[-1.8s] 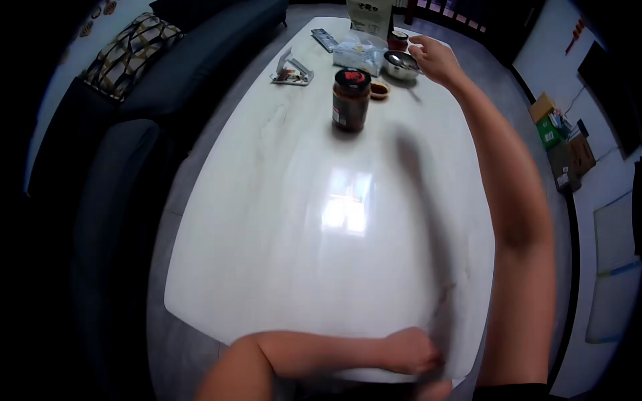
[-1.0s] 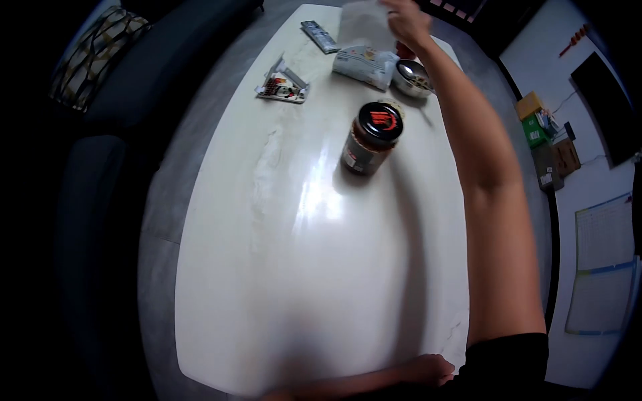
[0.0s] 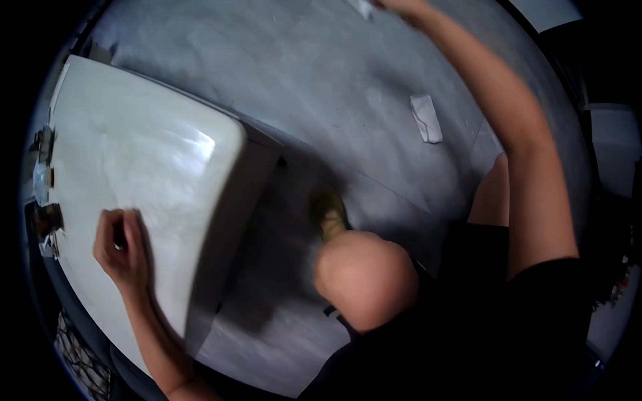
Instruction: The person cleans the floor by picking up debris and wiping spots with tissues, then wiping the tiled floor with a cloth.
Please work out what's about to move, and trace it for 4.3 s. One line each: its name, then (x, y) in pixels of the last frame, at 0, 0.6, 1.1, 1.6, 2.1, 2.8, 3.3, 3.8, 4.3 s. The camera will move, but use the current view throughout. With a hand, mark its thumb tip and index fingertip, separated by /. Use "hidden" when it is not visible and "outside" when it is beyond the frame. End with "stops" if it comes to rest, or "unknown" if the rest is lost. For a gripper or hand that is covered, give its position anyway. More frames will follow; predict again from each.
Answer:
white paper tissue: hidden (384, 106) (381, 125) (346, 127) (333, 133) (340, 97) (347, 107) (410, 129) (430, 128)

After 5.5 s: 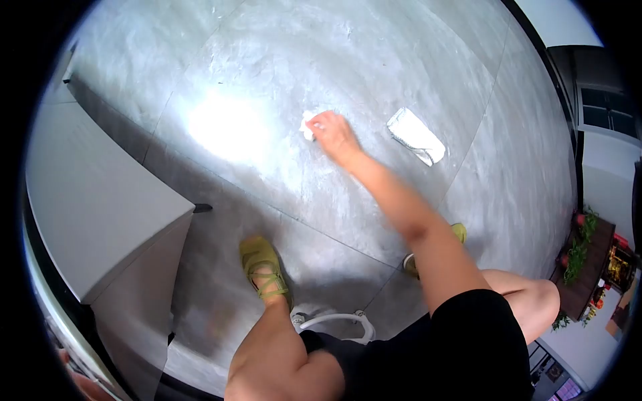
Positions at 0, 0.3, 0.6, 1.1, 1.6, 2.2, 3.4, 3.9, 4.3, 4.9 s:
white paper tissue: (308, 125) (406, 77) (370, 62) (227, 109) (229, 106) (174, 133) (196, 104) (212, 127) (266, 165) (272, 210)
right hand: (316, 128)/(314, 123) (403, 79)/(403, 76) (373, 68)/(368, 61) (230, 120)/(228, 119) (231, 116)/(229, 112) (181, 135)/(176, 133) (199, 113)/(198, 109) (219, 132)/(212, 130) (270, 159)/(258, 150) (273, 207)/(268, 189)

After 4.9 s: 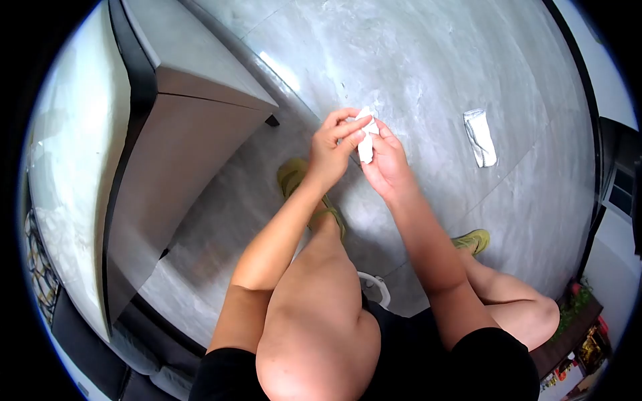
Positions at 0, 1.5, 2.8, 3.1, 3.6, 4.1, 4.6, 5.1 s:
white paper tissue: (366, 134) (343, 91) (362, 82) (337, 97) (299, 36) (355, 99) (326, 114) (314, 46)
left hand: (360, 135)/(367, 117) (336, 172)/(337, 161) (337, 174)/(341, 165) (339, 176)/(343, 168) stops
right hand: (367, 132)/(365, 117) (349, 95)/(339, 89) (369, 87)/(361, 82) (349, 100)/(337, 91) (306, 32)/(297, 31) (361, 98)/(351, 95) (334, 124)/(326, 117) (320, 48)/(317, 44)

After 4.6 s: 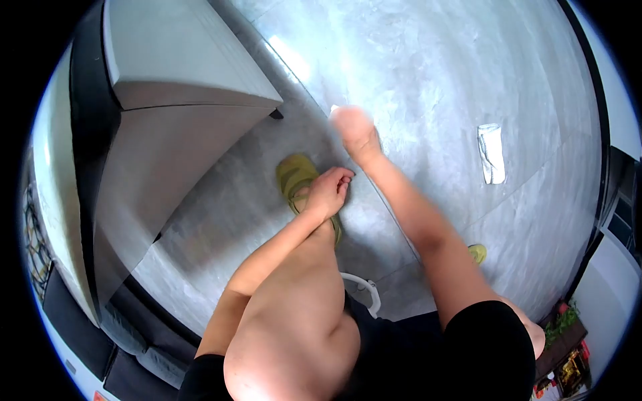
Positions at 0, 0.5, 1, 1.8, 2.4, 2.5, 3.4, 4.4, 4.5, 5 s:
white paper tissue: (335, 112) (330, 37) (356, 111) (362, 187) (348, 193) stops
folded white cloth: (492, 153) (492, 153) (492, 153) (492, 153) (493, 147) (493, 161) (429, 159) (387, 100) (343, 138) (389, 66)
left hand: (344, 183)/(350, 176) (344, 184)/(350, 176) (342, 181)/(346, 173) (361, 184)/(364, 180) (343, 186)/(346, 181) stops
right hand: (343, 124)/(335, 115) (336, 40)/(333, 36) (367, 113)/(357, 105) (368, 188)/(369, 184) (487, 151)/(489, 134) (489, 163)/(491, 145) (411, 167)/(418, 151) (375, 108)/(357, 97) (351, 145)/(335, 139) (381, 79)/(365, 58)

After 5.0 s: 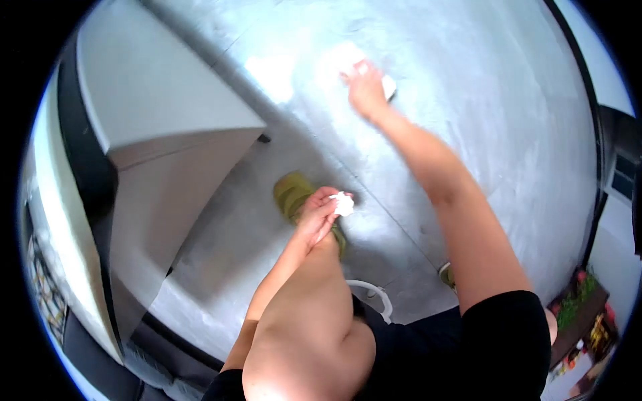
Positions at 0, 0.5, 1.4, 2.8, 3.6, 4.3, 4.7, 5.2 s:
white paper tissue: (342, 205) (339, 204) (484, 187) outside outside outside outside outside
folded white cloth: (361, 72) (447, 123) (438, 179) (476, 204) (442, 226) (434, 173) (481, 206) (428, 137)
left hand: (335, 200)/(336, 192) (334, 200)/(335, 192) (489, 182)/(488, 170) outside outside/(416, 389) outside outside outside/(409, 393)
right hand: (356, 86)/(337, 69) (431, 139)/(423, 117) (427, 182)/(424, 165) (460, 202)/(473, 198) (422, 232)/(440, 223) (421, 184)/(431, 165) (467, 205)/(483, 197) (426, 143)/(409, 124)

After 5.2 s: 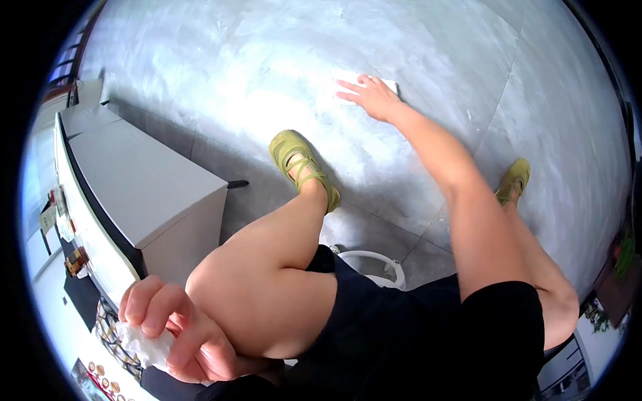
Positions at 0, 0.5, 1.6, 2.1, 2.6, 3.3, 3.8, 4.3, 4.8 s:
white paper tissue: (146, 345) (125, 326) (117, 302) (103, 272) (119, 300) (206, 384) (181, 305) (111, 190) (113, 118)
folded white cloth: (365, 87) (421, 129) (392, 48) (500, 115) (395, 37) (464, 92) (478, 89) (368, 45) (481, 43)
left hand: (133, 333)/(127, 313) (112, 313)/(114, 291) (106, 296)/(104, 295) (92, 260)/(91, 258) (117, 297)/(108, 263) (206, 394)/(173, 365) (186, 321)/(156, 277) (117, 177)/(109, 155) (111, 98)/(115, 95)
right hand: (374, 95)/(344, 86) (400, 140)/(420, 118) (387, 63)/(392, 46) (483, 117)/(498, 104) (391, 58)/(389, 35) (458, 109)/(461, 83) (463, 95)/(477, 80) (384, 61)/(368, 43) (467, 50)/(478, 38)

